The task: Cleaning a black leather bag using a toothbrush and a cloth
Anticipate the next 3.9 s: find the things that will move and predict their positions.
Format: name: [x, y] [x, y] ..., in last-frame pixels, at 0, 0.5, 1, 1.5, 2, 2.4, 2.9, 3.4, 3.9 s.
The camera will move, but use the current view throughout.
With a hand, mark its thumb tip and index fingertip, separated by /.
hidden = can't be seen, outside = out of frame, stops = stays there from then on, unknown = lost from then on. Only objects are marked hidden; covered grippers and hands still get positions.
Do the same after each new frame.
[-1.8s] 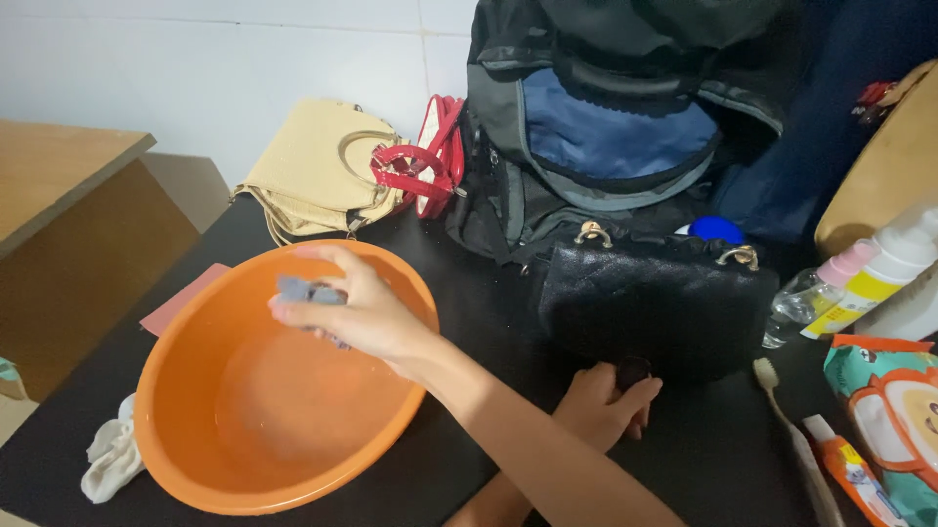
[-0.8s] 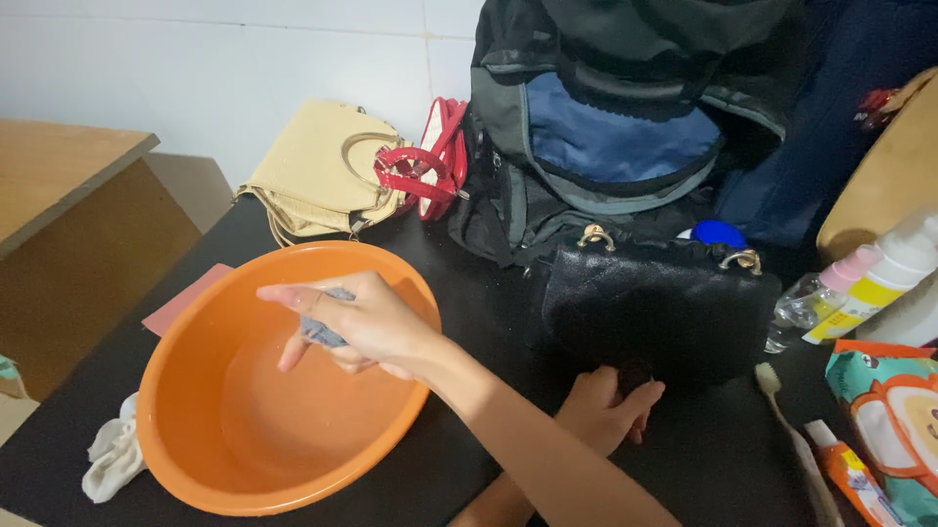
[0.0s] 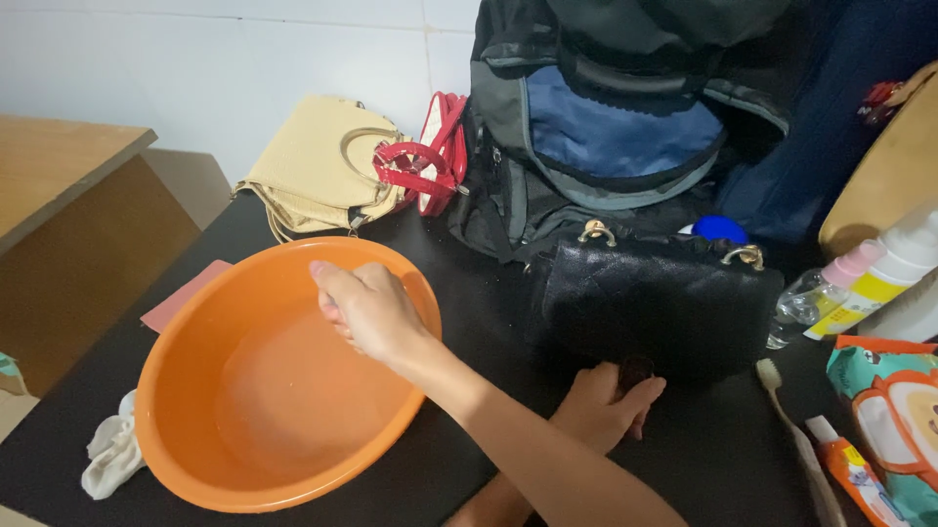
pink and grey cloth: hidden hidden [335, 302] hidden hidden hidden [242, 247] [176, 282] [602, 244]
black quilted leather bag: [660, 306] [658, 305] [659, 304] [659, 304] [658, 304] [662, 302] [657, 300] [643, 304] [629, 304]
left hand: [661, 379]/[637, 427] [657, 379]/[637, 422] [659, 378]/[637, 424] [658, 378]/[638, 422] [659, 376]/[637, 425] [663, 375]/[630, 411] [660, 372]/[623, 393] [650, 377]/[627, 424] [657, 385]/[636, 421]
right hand: [313, 266]/[346, 310] [328, 262]/[355, 307] [275, 286]/[295, 329] [335, 240]/[364, 292] [352, 244]/[374, 288] [317, 230]/[346, 285] [257, 234]/[223, 229] [181, 314]/[173, 269] [602, 248]/[607, 226]

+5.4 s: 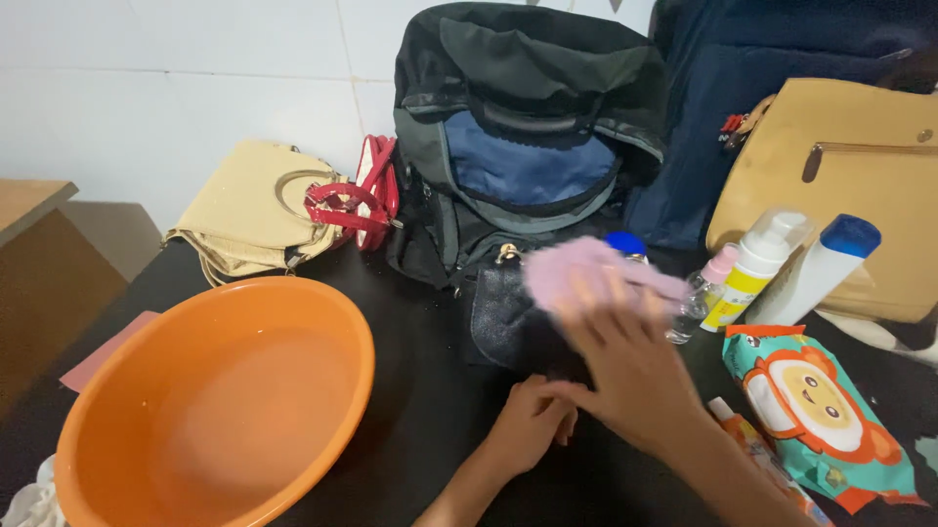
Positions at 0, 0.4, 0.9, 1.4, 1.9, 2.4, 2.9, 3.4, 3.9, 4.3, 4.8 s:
pink and grey cloth: [594, 278] [528, 341] [512, 322] [523, 282] [609, 325] [518, 325] [624, 310] [541, 282] [542, 285] [551, 286] [600, 284]
left hand: [576, 395]/[568, 433] [579, 409]/[569, 449] [560, 412]/[562, 423] [575, 395]/[567, 429] [584, 392]/[586, 392] [576, 400]/[569, 424] [589, 391]/[568, 433] [551, 434]/[553, 448] [554, 441]/[555, 450] [563, 413]/[565, 417] [576, 383]/[564, 423]
right hand: [540, 394]/[559, 300] [517, 457]/[511, 363] [490, 429]/[484, 339] [492, 390]/[492, 311] [569, 425]/[584, 331] [478, 429]/[479, 337] [577, 409]/[602, 311] [457, 356]/[496, 270] [455, 329]/[503, 271] [482, 344]/[530, 267] [560, 336]/[598, 272]

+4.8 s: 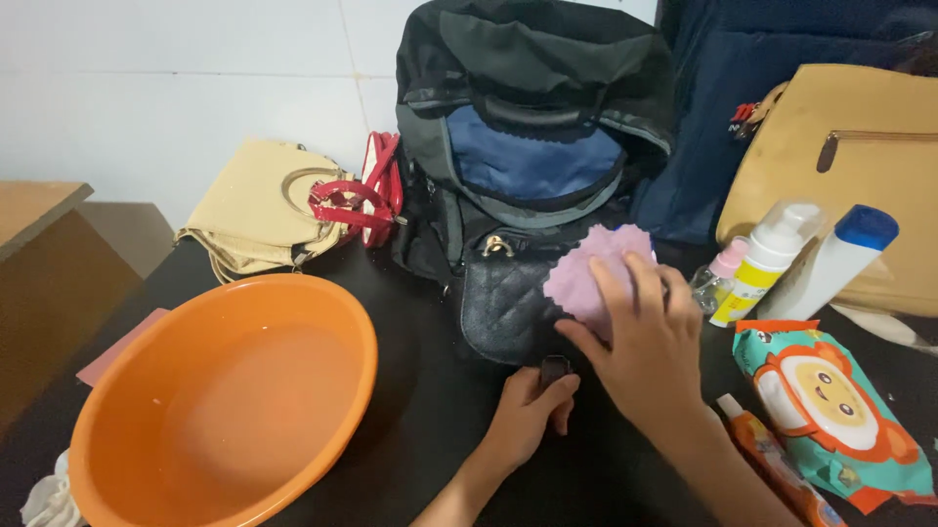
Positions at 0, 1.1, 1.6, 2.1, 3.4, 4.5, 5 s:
pink and grey cloth: [601, 277] [562, 320] [509, 272] [581, 318] [665, 417] [643, 343] [572, 288]
left hand: [578, 377]/[566, 417] [565, 385]/[564, 403] [574, 385]/[569, 407] [566, 374]/[564, 400] [534, 343]/[573, 386] [573, 377]/[566, 419] [567, 386]/[564, 426]
right hand: [560, 329]/[598, 264] [545, 429]/[519, 341] [448, 359]/[442, 282] [588, 395]/[561, 332] [676, 449]/[683, 377] [626, 385]/[632, 374] [547, 319]/[545, 321]

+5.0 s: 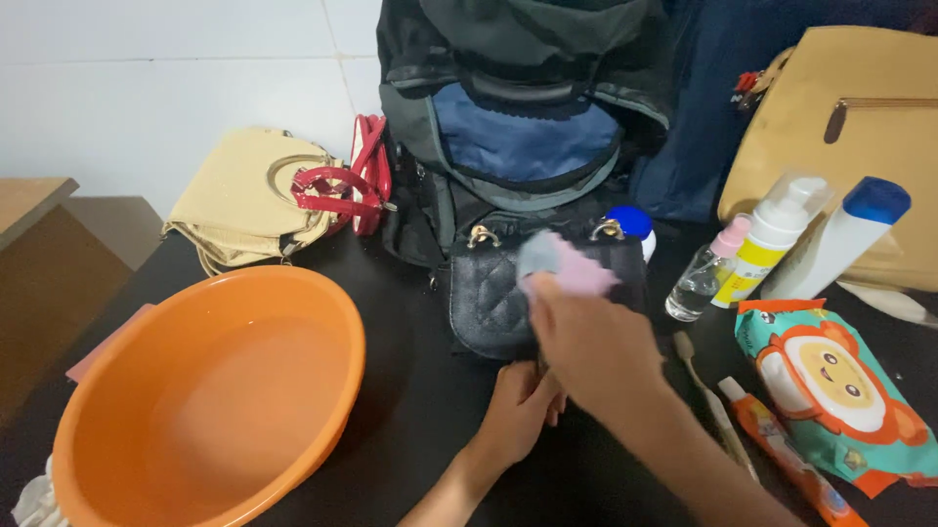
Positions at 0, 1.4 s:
pink and grey cloth: [563, 269] [511, 331]
left hand: [560, 370]/[559, 411] [555, 366]/[542, 402]
right hand: [537, 302]/[536, 304] [506, 376]/[493, 350]

